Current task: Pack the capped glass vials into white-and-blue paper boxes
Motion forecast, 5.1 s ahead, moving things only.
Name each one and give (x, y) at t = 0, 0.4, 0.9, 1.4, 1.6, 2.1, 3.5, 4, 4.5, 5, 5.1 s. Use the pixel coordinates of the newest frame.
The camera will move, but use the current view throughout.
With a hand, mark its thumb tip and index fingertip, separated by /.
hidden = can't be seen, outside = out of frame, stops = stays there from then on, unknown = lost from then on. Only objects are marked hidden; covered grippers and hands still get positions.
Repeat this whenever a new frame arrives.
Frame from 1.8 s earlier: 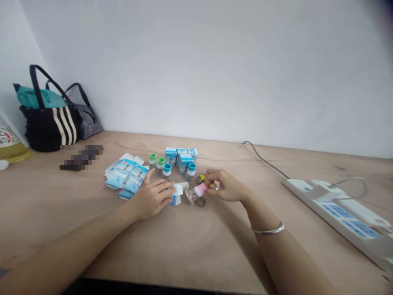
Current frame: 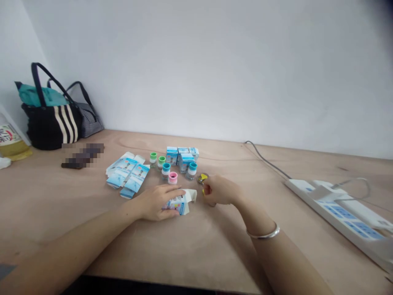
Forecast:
white-and-blue paper box: (179, 202) (174, 198) (170, 200) (178, 193) (175, 191) (178, 188) (176, 192) (172, 188) (130, 159) (131, 164) (131, 164)
pink-capped glass vial: (173, 179) (169, 176) (164, 176) (157, 168) stops
left hand: (176, 212)/(186, 192) (173, 209)/(180, 187) (174, 212)/(176, 191) (167, 206)/(168, 186) (171, 201)/(174, 180) (174, 194)/(171, 180) (170, 183)/(175, 177) (163, 180)/(167, 178) (128, 162)/(130, 156) (175, 161)/(175, 155) (182, 163)/(186, 152)
right hand: (208, 197)/(209, 197) (210, 191)/(214, 192) (174, 217)/(180, 196) (187, 199)/(189, 190) (186, 197)/(184, 186) (186, 197)/(187, 192) (185, 181)/(185, 182) (181, 187)/(183, 171) (179, 198)/(178, 180) (178, 200)/(175, 194) (178, 200)/(175, 193)

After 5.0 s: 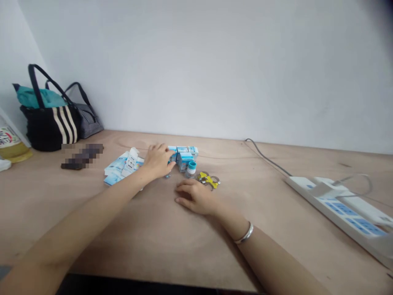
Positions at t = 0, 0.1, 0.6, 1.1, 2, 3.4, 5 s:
white-and-blue paper box: (185, 161) (185, 161) (186, 161) (187, 158) (172, 183) (167, 191) (167, 198)
left hand: (174, 160)/(174, 154) (181, 162)/(185, 151) (185, 163)/(188, 156) (183, 158)/(186, 152) (169, 187)/(171, 170) (171, 197)/(173, 178) (170, 204)/(174, 185)
right hand: (177, 199)/(175, 193) (177, 199)/(174, 192) (177, 199)/(174, 192) (177, 199)/(174, 192) (175, 182)/(172, 173) (180, 191)/(183, 194) (187, 171)/(190, 166)

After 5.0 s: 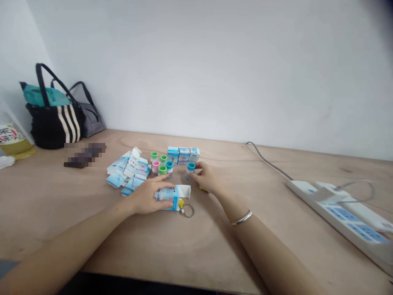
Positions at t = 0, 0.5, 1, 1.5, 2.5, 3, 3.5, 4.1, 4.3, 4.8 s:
white-and-blue paper box: (169, 198) (167, 196) (169, 194) (172, 196) (177, 195) (176, 202) (175, 197) (166, 183) (139, 150) (138, 163)
blue-capped glass vial: (191, 170) (174, 175) stops
key ring with yellow tag: (185, 209) (185, 209) (185, 200) (205, 187) (208, 186) (208, 186) hidden hidden hidden hidden
left hand: (172, 205)/(176, 186) (168, 204)/(174, 183) (167, 204)/(172, 182) (164, 201)/(175, 178) (163, 186)/(171, 181) (170, 213)/(177, 201) (170, 188)/(175, 180) (155, 174)/(156, 170) (130, 155)/(130, 151) (159, 189)/(163, 177)
right hand: (189, 172)/(192, 167) (179, 180)/(185, 176) (186, 210)/(189, 203) (205, 177)/(211, 175) (184, 206)/(188, 195) (184, 210)/(175, 199) (186, 188)/(185, 182) (186, 191)/(190, 180) (185, 193)/(187, 183) (182, 202)/(181, 194)

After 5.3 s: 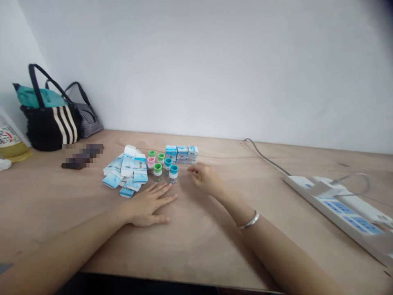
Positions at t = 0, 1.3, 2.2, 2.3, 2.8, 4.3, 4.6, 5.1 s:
white-and-blue paper box: (192, 154) (173, 191) (176, 194) (174, 192) (176, 191) (172, 198) (170, 197) (172, 195)
pink-capped glass vial: hidden hidden hidden hidden (175, 189) (178, 164) (181, 166) (181, 166)
key ring with yellow tag: hidden hidden hidden hidden hidden (187, 199) (187, 199) (210, 182)
left hand: (168, 220)/(178, 194) (175, 204)/(170, 168) (176, 206)/(175, 179) (177, 205)/(178, 179) (177, 204)/(172, 178) (172, 208)/(179, 191) (169, 207)/(174, 185) (169, 204)/(176, 187)
right hand: (191, 172)/(187, 171) (176, 201)/(172, 182) (182, 183)/(184, 182) (178, 191)/(177, 188) (182, 192)/(178, 191) (186, 166)/(183, 160) (193, 187)/(192, 189) (208, 175)/(214, 182)

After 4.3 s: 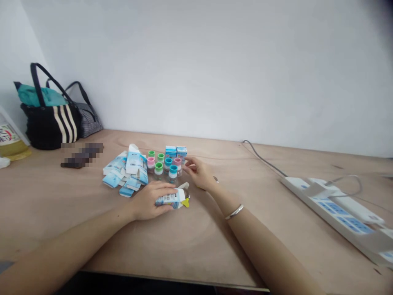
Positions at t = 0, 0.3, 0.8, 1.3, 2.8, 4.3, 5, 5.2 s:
white-and-blue paper box: (171, 198) (170, 197) (172, 195) (183, 196) (174, 196) (136, 162) (127, 157) (127, 157)
white-and-blue paper box: (181, 152) (181, 152) (181, 152) (181, 152) (181, 152) (181, 152) (194, 149) (190, 179)
key ring with yellow tag: (186, 200) (186, 200) (209, 183) (210, 182) hidden hidden hidden hidden
left hand: (171, 208)/(178, 191) (168, 207)/(174, 185) (168, 203)/(175, 187) (169, 206)/(177, 207) (168, 200)/(176, 195) (139, 166)/(139, 160) (174, 223)/(182, 200) (173, 213)/(174, 181)
right hand: (186, 167)/(183, 160) (192, 188)/(191, 189) (207, 176)/(213, 182) (203, 167)/(209, 174) (182, 198)/(176, 195) (192, 158)/(187, 155) (195, 151)/(199, 141) (193, 177)/(191, 165)

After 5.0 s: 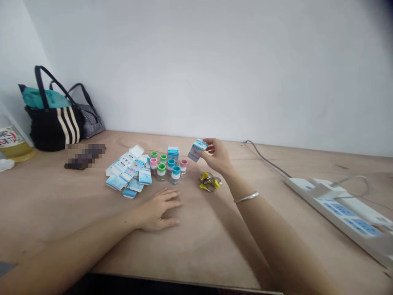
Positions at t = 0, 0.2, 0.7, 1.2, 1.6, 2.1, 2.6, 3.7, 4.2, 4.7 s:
white-and-blue paper box: (198, 150) (195, 181) (179, 192) (180, 193) (177, 194) (170, 198) (173, 198) (179, 196) stops
pink-capped glass vial: hidden hidden hidden hidden (182, 191) (190, 188) (197, 186) (190, 173) stops
key ring with yellow tag: hidden hidden hidden hidden hidden hidden (190, 207) (194, 203) (204, 176) (202, 176)
left hand: (178, 224)/(185, 201) (177, 214)/(178, 182) (178, 201)/(177, 173) (178, 206)/(177, 179) (176, 207)/(176, 176) (174, 203)/(176, 185) (173, 204)/(177, 187) (170, 202)/(178, 192) (164, 201)/(180, 190) (173, 200)/(177, 182)
right hand: (198, 152)/(202, 142) (197, 178)/(195, 166) (178, 194)/(179, 185) (185, 181)/(186, 179) (186, 192)/(183, 193) (182, 202)/(184, 204) (202, 182)/(206, 185) (198, 203)/(204, 201) (206, 175)/(211, 170) (179, 201)/(183, 196)

